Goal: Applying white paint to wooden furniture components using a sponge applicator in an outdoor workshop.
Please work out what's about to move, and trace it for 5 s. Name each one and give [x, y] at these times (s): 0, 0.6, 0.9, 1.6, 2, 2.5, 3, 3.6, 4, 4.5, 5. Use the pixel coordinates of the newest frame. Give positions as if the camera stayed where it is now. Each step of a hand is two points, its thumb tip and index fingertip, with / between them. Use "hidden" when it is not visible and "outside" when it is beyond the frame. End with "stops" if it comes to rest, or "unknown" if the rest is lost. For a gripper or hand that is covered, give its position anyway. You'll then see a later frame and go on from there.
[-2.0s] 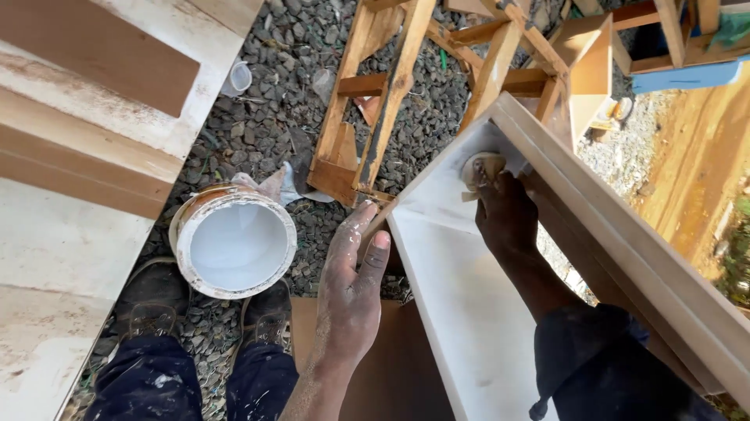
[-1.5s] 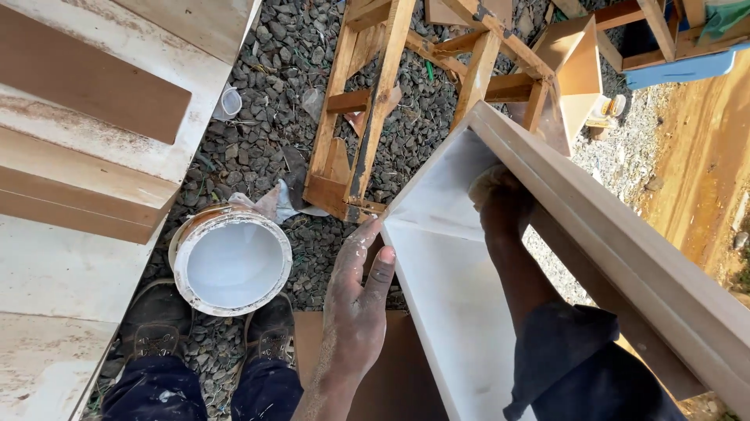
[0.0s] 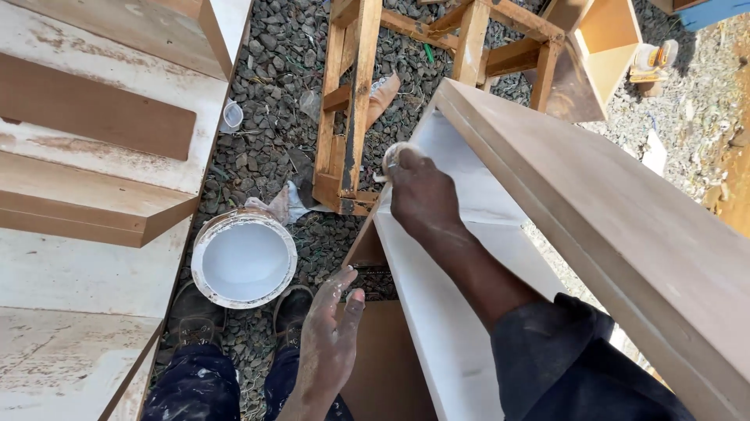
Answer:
cloth-wrapped sponge applicator: [398, 160] [410, 123] [400, 149] [371, 221] [386, 234] [331, 314] [239, 282] [235, 270] [240, 258] [245, 276] [257, 288]
left hand: [360, 288]/[355, 267] [254, 273]/[279, 245] [261, 281]/[284, 255] [304, 275]/[319, 257] [290, 282]/[307, 265] [235, 353]/[254, 336] [171, 273]/[171, 275] [212, 228]/[201, 227] [183, 220]/[192, 232] [166, 238]/[180, 257] [163, 343]/[182, 335]
right hand: [404, 193]/[392, 181] [431, 124]/[438, 135] [380, 211]/[385, 214] [379, 197]/[379, 209] [376, 216]/[381, 219] [309, 289]/[324, 287] [243, 281]/[242, 274] [243, 267]/[236, 284] [242, 270]/[240, 277] [266, 280]/[258, 281] [274, 284]/[279, 289]

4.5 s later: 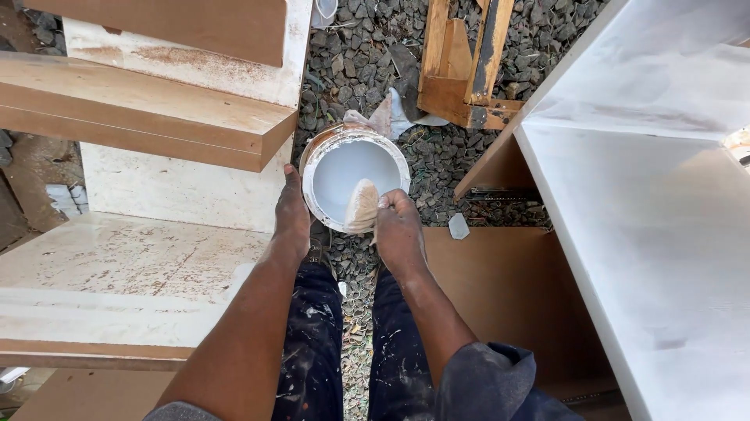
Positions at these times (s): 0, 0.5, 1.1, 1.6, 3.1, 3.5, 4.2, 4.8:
cloth-wrapped sponge applicator: [362, 207] [380, 222] [392, 251] [365, 217] [346, 187] [344, 202] [333, 203] [352, 207]
left hand: [282, 166]/[293, 184] [298, 279]/[309, 267] [317, 267]/[331, 255] [304, 274]/[325, 252] [298, 272]/[327, 249] [296, 270]/[327, 249] [293, 267]/[324, 248] [290, 267]/[321, 250]
right hand: [385, 212]/[376, 213] [398, 218]/[404, 223] [410, 239]/[402, 236] [360, 214]/[368, 202] [367, 186]/[362, 181] [352, 188]/[356, 201] [343, 182]/[341, 197] [363, 185]/[358, 197]

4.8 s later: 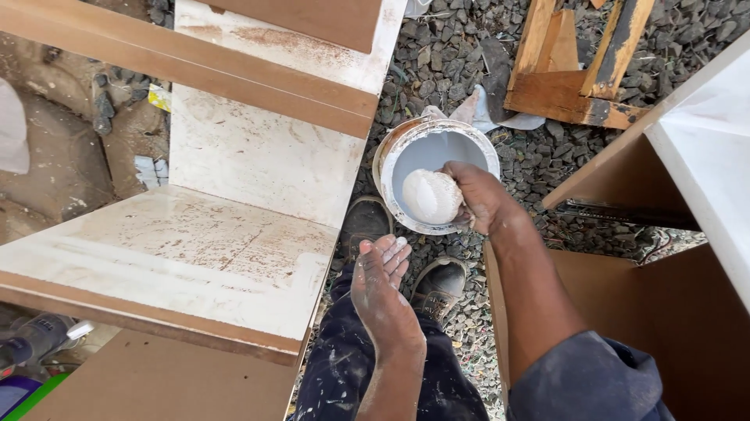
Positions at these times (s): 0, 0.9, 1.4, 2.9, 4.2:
cloth-wrapped sponge applicator: [431, 196] [425, 163] [417, 190] outside outside
left hand: [366, 247]/[397, 236] [377, 252]/[412, 244] [369, 249]/[406, 241] outside outside
right hand: [447, 173]/[438, 186] [432, 173]/[438, 164] [438, 181]/[426, 183] outside outside

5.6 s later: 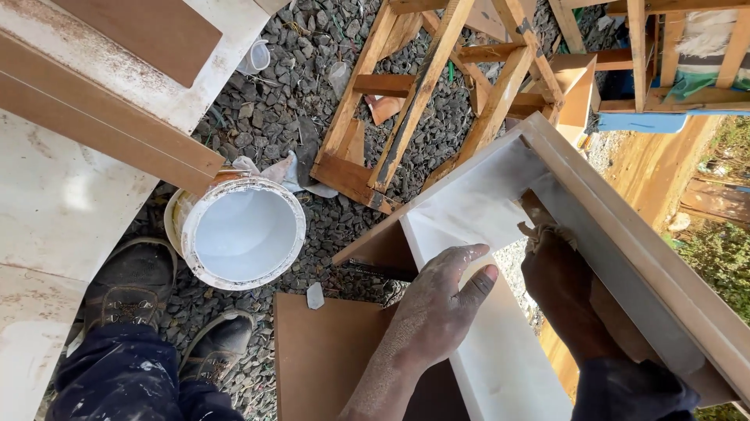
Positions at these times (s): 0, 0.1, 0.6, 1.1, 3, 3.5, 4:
cloth-wrapped sponge applicator: [543, 239] [542, 232] [582, 289] [614, 344] [516, 209] [522, 179] [522, 181]
left hand: [493, 268]/[487, 248] [490, 266]/[485, 249] [509, 271]/[498, 252] [510, 297]/[499, 272] [541, 281]/[524, 259] [530, 272]/[513, 249] [520, 286]/[504, 267]
right hand: [534, 243]/[539, 237] [529, 234]/[532, 218] [559, 268]/[557, 252] [608, 357]/[617, 327] [517, 219]/[516, 212] [530, 197]/[532, 176] [534, 190]/[524, 191]

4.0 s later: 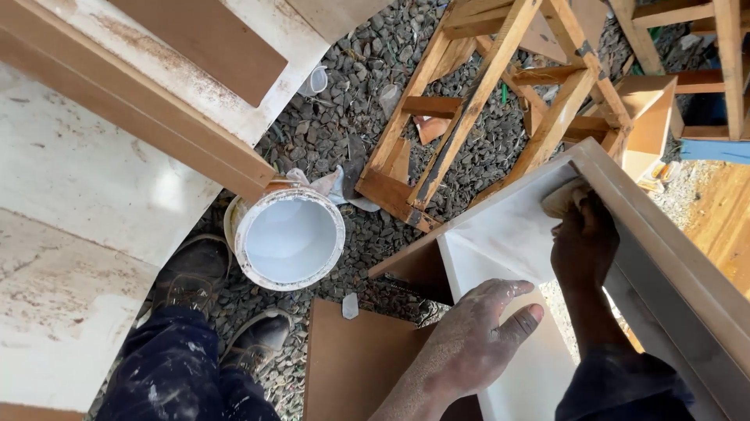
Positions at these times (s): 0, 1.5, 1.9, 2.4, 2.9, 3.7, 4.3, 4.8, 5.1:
cloth-wrapped sponge applicator: [565, 199] [474, 212] [544, 237] [330, 215] [301, 247] outside hidden outside hidden
open bucket of white paint: [287, 237] [287, 237] [287, 237] [287, 237] [287, 237] [321, 321] outside outside outside
left hand: [541, 303]/[532, 284] [474, 275]/[481, 272] [457, 272]/[466, 268] [255, 262]/[262, 265] [227, 198]/[221, 194] [231, 416]/[223, 352] unknown
right hand: [577, 209]/[567, 209] [482, 207]/[475, 216] [536, 249]/[538, 229] [349, 191]/[358, 202] [291, 249]/[294, 247] outside unknown

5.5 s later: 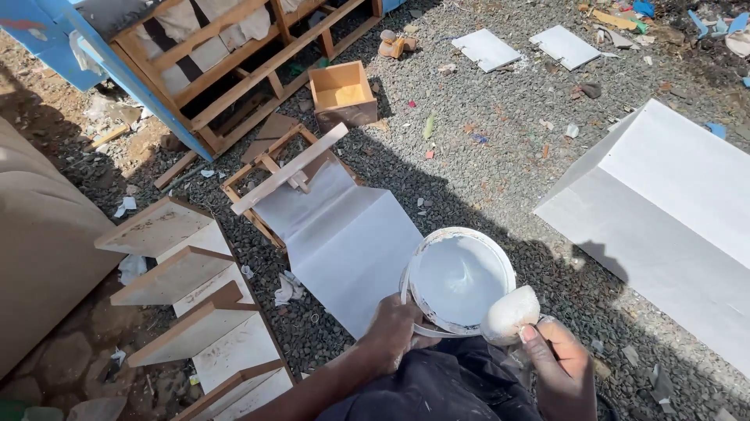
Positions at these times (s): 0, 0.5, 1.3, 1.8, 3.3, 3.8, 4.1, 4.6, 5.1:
cloth-wrapped sponge applicator: [511, 316] [572, 160] [526, 81] [442, 16] outside [487, 47] [475, 76] [483, 78] [503, 41]
open bucket of white paint: [459, 282] [515, 160] [469, 105] [419, 54] [481, 24] [488, 44] [488, 51] [483, 62] [492, 46]
left hand: [425, 316]/[425, 299] [505, 211]/[504, 200] [481, 145]/[476, 143] [429, 89]/[427, 89] [514, 18]/[499, 50] [522, 42]/[506, 65] [525, 62]/[510, 75] [518, 74]/[506, 84] [522, 50]/[512, 54]
right hand: [529, 331]/[523, 349] [592, 158]/[596, 169] [546, 72]/[546, 84] [452, 11]/[454, 20] outside [497, 37]/[478, 55] [483, 64]/[473, 74] [486, 66]/[481, 73] [495, 33]/[492, 46]

